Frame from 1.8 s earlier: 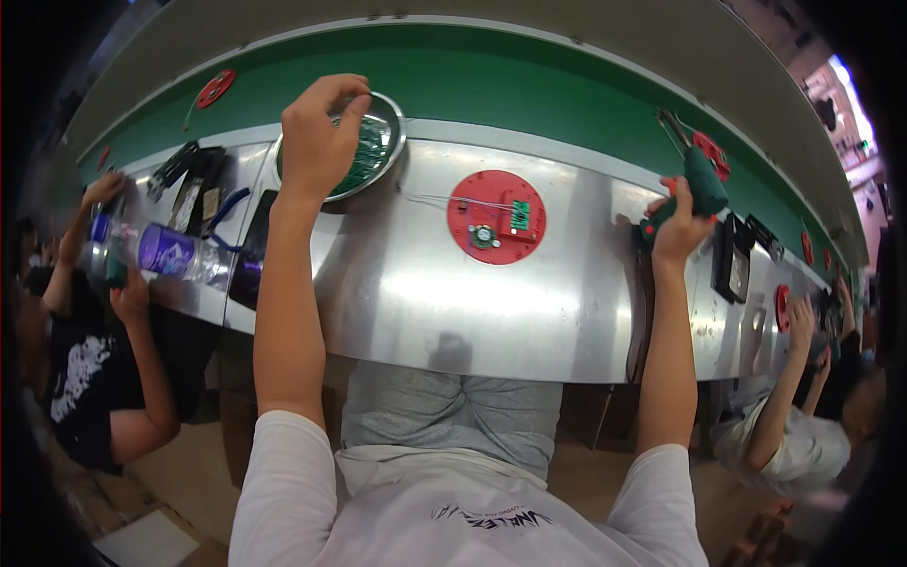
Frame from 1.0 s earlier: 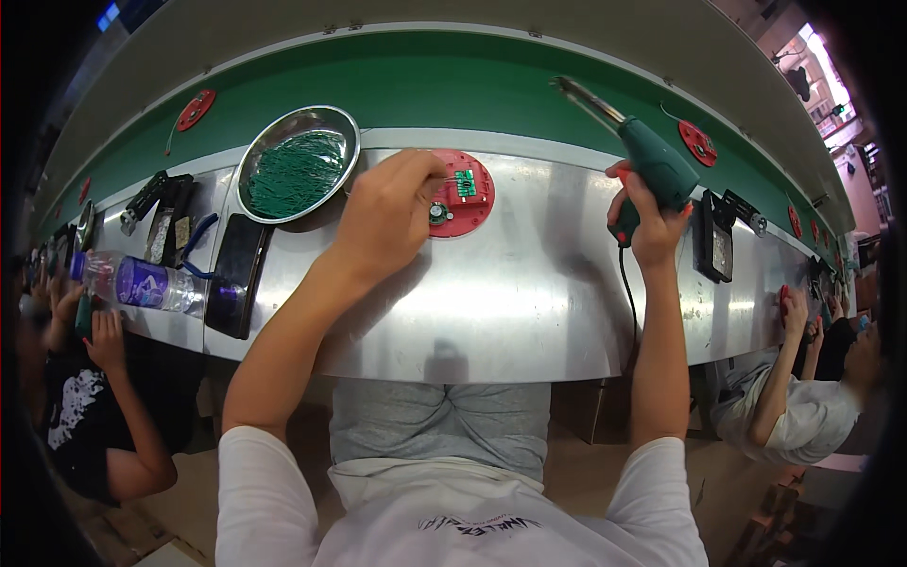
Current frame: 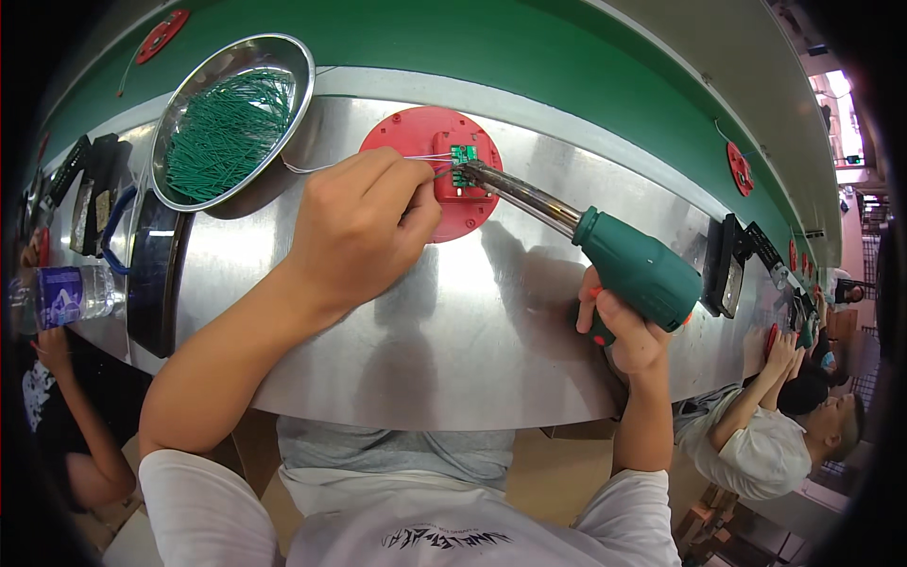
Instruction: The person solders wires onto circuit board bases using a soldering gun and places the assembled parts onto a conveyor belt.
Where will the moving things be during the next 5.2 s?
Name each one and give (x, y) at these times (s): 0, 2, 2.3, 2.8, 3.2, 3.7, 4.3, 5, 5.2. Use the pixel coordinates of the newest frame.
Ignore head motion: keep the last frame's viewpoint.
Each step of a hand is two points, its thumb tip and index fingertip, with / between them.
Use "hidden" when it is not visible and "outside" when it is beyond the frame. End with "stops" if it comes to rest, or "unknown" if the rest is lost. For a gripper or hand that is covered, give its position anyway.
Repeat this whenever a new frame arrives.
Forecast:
green soldering gun: (635, 266) (642, 263) (644, 261) (644, 260) (645, 258) (684, 265) (679, 263) (641, 261) (657, 260)
right hand: (594, 295)/(590, 274) (605, 294)/(598, 263) (606, 293)/(600, 268) (607, 294)/(599, 270) (608, 292)/(598, 263) (649, 300)/(631, 268) (641, 290)/(628, 257) (601, 297)/(595, 271) (616, 295)/(609, 263)

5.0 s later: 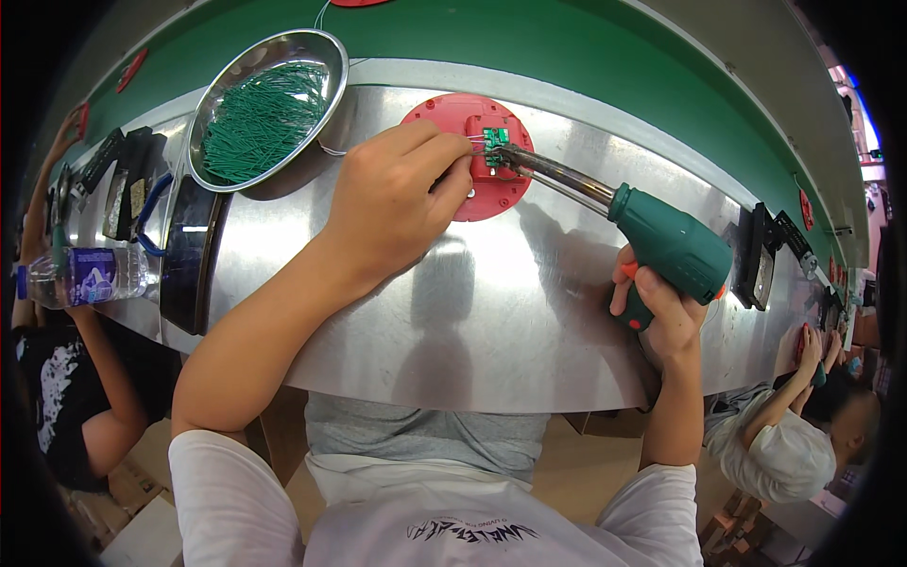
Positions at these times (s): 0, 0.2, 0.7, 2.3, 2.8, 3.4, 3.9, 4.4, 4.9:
green soldering gun: (670, 241) (686, 240) (681, 235) (756, 206) (753, 201) (751, 199) (745, 196) (725, 208) (712, 231)
red circuit board base with orange wires: (361, 1) hidden hidden outside hidden (432, 210) (435, 209) (435, 209) (453, 212)
short green wires: hidden hidden hidden hidden hidden hidden (305, 69) (305, 44) (348, 83)
left hand: (462, 159)/(464, 149) (460, 164)/(463, 157) (460, 162)/(460, 156) outside unknown
right hand: (632, 277)/(626, 251) (647, 275)/(639, 243) (650, 269)/(635, 236) (736, 197)/(722, 193) (735, 196)/(721, 190) (735, 197)/(721, 185) (727, 198)/(713, 183) (698, 223)/(690, 191) (682, 255)/(672, 197)

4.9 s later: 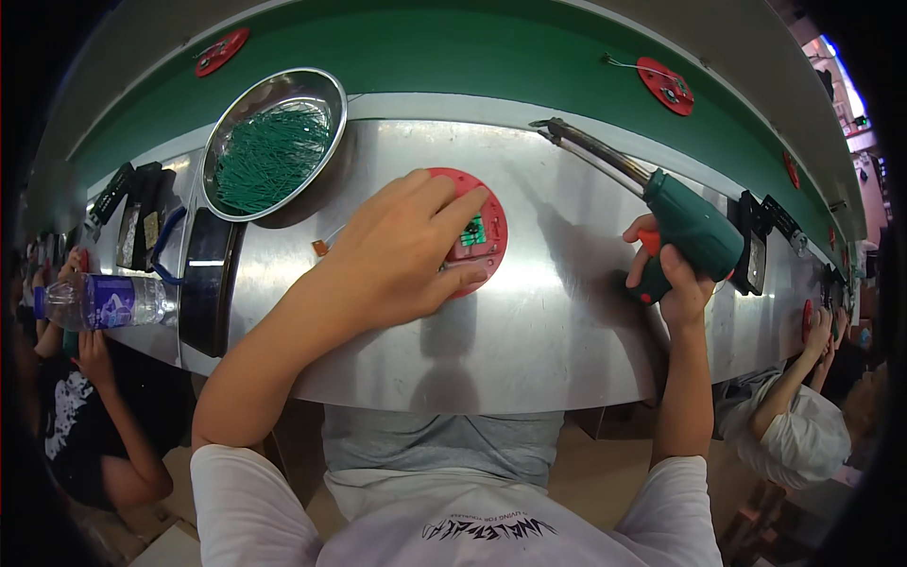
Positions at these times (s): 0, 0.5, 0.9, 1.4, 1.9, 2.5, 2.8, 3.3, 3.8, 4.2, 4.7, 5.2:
green soldering gun: (692, 223) (684, 251) (662, 286) (658, 277) (650, 262) (663, 249) (668, 251) (663, 270) (664, 272) (649, 273) (642, 265) (649, 262)
red circuit board base with orange wires: (451, 231) (437, 198) stops
short green wires: (348, 120) (393, 160) (430, 194) (437, 197) (436, 194) (436, 193) (436, 192) (427, 190) (435, 189) (444, 192) stops
left hand: (470, 265)/(480, 190) (438, 191)/(457, 169) (405, 207)/(411, 194) (411, 217)/(418, 201) (410, 209)/(416, 200) (413, 209)/(418, 197) (418, 210)/(421, 192) (414, 213)/(409, 149) (403, 207)/(426, 153) (426, 213)/(433, 197) (429, 208)/(434, 192) (427, 206)/(433, 192)
right hand: (666, 248)/(651, 196) (646, 283)/(632, 240) (608, 315)/(609, 288) (603, 315)/(598, 288) (611, 303)/(601, 268) (631, 286)/(606, 250) (632, 287)/(610, 248) (621, 303)/(605, 263) (614, 303)/(607, 274) (610, 316)/(593, 276) (601, 301)/(592, 284) (612, 300)/(594, 273)

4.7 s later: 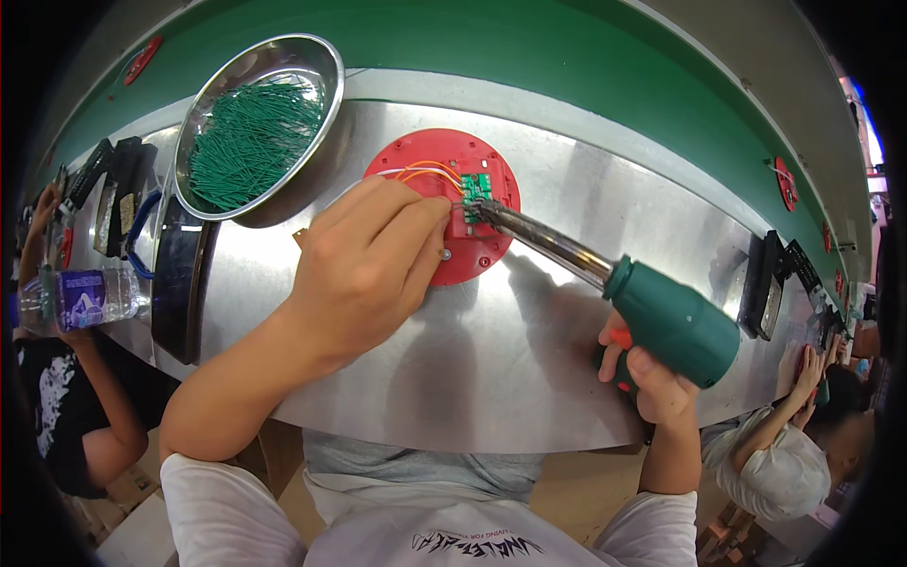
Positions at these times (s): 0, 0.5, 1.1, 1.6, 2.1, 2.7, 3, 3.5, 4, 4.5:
green soldering gun: (672, 319) (682, 320) (676, 312) (711, 292) (732, 264) (781, 261) (790, 263) (795, 270) (788, 259) (787, 257)
red circuit board base with orange wires: (442, 207) (442, 207) (442, 207) (442, 207) (442, 207) (526, 176) outside (596, 1) stops
red circuit board base: (532, 5) (532, 5) (532, 5) (532, 5) (532, 5) (532, 5) (532, 5) (563, 27) (477, 181) (446, 218)
left hand: (436, 221)/(445, 205) (434, 219)/(443, 205) (436, 222)/(448, 205) (434, 223)/(446, 206) (434, 226)/(444, 215) (476, 168)/(505, 104) (546, 7)/outside (609, 16)/(592, 13) (516, 155)/(497, 150) (441, 202)/(433, 189)
right hand: (620, 353)/(613, 329) (635, 357)/(619, 319) (631, 353)/(620, 320) (677, 325)/(662, 263) (700, 284)/(693, 242) (759, 255)/(746, 236) (776, 257)/(757, 244) (785, 261)/(764, 250) (776, 254)/(754, 244) (775, 252)/(751, 236)

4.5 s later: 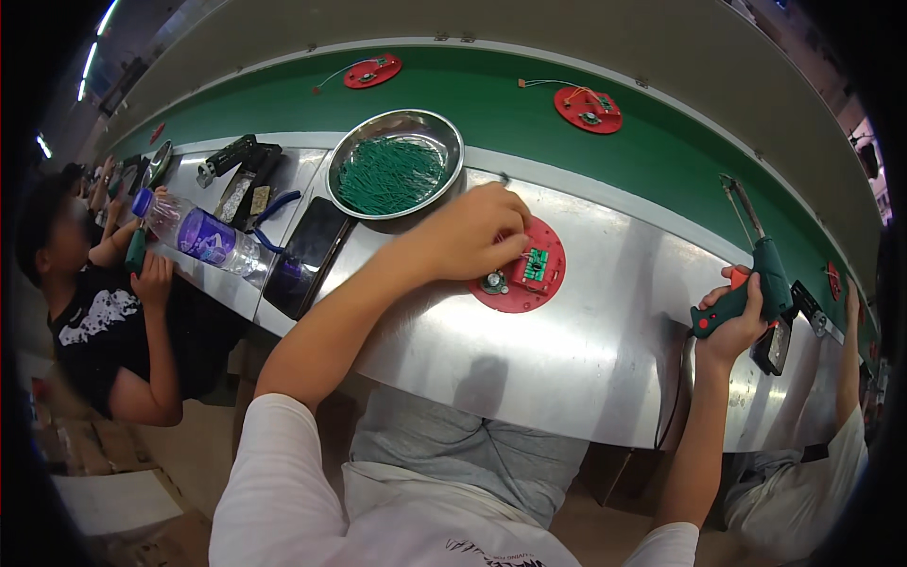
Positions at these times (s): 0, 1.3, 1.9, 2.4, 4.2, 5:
green soldering gun: (769, 276) (706, 296) (675, 341) (672, 330) hidden (655, 365)
short green wires: hidden (470, 170) (525, 262) (525, 263) (514, 257) (514, 258)
left hand: (521, 236)/(515, 229) (452, 177)/(453, 168) (505, 274)/(517, 260) (509, 276)/(515, 262) (509, 261)/(509, 256) (502, 264)/(505, 258)
right hand: (758, 274)/(739, 267) (683, 318)/(674, 280) (641, 371)/(633, 341) (641, 360)/(635, 336) unknown

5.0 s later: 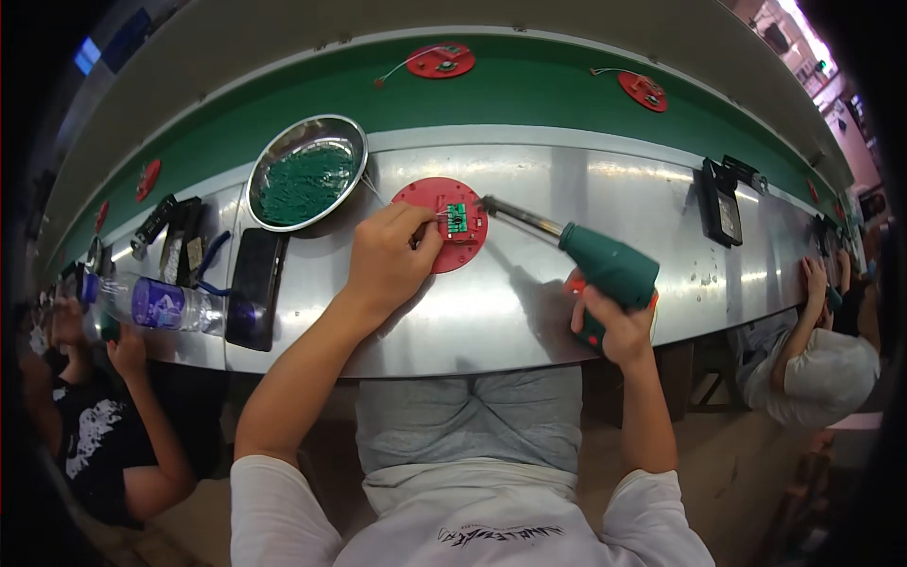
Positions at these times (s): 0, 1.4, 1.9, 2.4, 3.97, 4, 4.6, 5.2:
green soldering gun: (609, 264) (620, 253) (617, 251) (601, 274) (705, 252) (706, 252) (735, 296) (723, 301)
red circuit board base: (438, 224) (438, 224) (438, 224) (438, 224) (439, 224) (439, 225) (487, 80) (515, 62)
red circuit board base: (441, 60) (441, 60) (441, 60) (441, 60) (441, 60) (441, 60) (441, 60) (660, 88)
left hand: (432, 226)/(432, 220) (434, 228)/(434, 222) (413, 210)/(414, 205) (431, 230)/(433, 220) (433, 231)/(435, 225) (433, 233)/(435, 224) (497, 69)/(510, 34) (604, 62)/(591, 66)
right hand: (586, 285)/(578, 269) (596, 282)/(589, 244) (592, 282)/(582, 253) (567, 304)/(563, 282) (702, 264)/(675, 252) (701, 264)/(675, 253) (719, 296)/(708, 280) (713, 299)/(694, 288)

